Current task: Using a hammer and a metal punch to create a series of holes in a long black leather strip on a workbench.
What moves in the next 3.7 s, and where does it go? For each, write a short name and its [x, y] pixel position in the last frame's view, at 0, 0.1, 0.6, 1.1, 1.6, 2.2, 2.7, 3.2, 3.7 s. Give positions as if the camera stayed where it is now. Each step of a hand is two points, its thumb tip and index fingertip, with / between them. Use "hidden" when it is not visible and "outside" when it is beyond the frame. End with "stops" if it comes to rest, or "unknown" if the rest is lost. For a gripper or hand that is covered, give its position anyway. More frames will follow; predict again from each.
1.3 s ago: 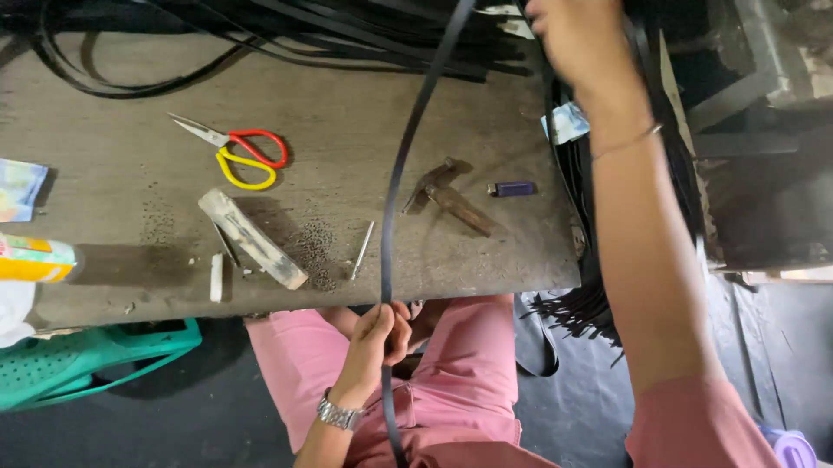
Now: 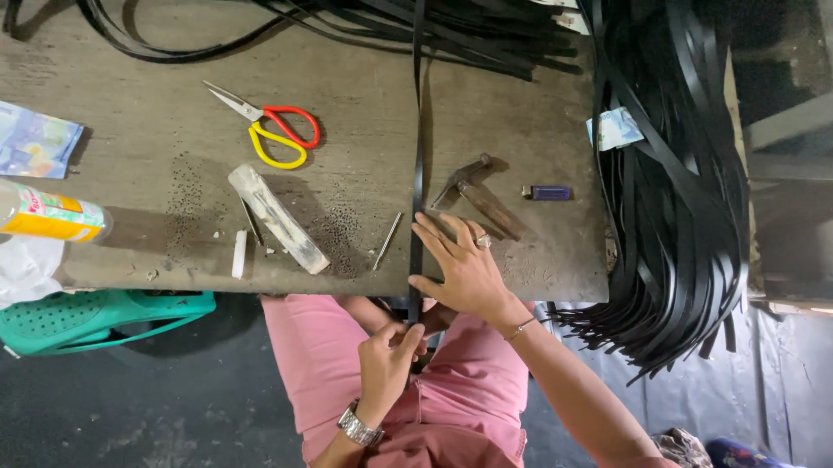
thin metal punch: [388, 241] [388, 241] [387, 237] [394, 230] [399, 234] [392, 233] [402, 241] [408, 250] hidden
left hand: [422, 328]/[421, 343] [427, 334]/[411, 350] [385, 251]/[374, 241] [390, 245]/[380, 247] [404, 240]/[404, 233] [393, 234]/[398, 232] [406, 246]/[413, 247] [413, 250]/[419, 255] [411, 251]/[423, 257]
right hand: [410, 278]/[416, 225] [409, 271]/[413, 220] [406, 279]/[413, 227] [408, 281]/[414, 230] [416, 277]/[412, 228] [403, 283]/[412, 227] [401, 286]/[410, 224] [403, 287]/[410, 225] [480, 215]/[494, 200]

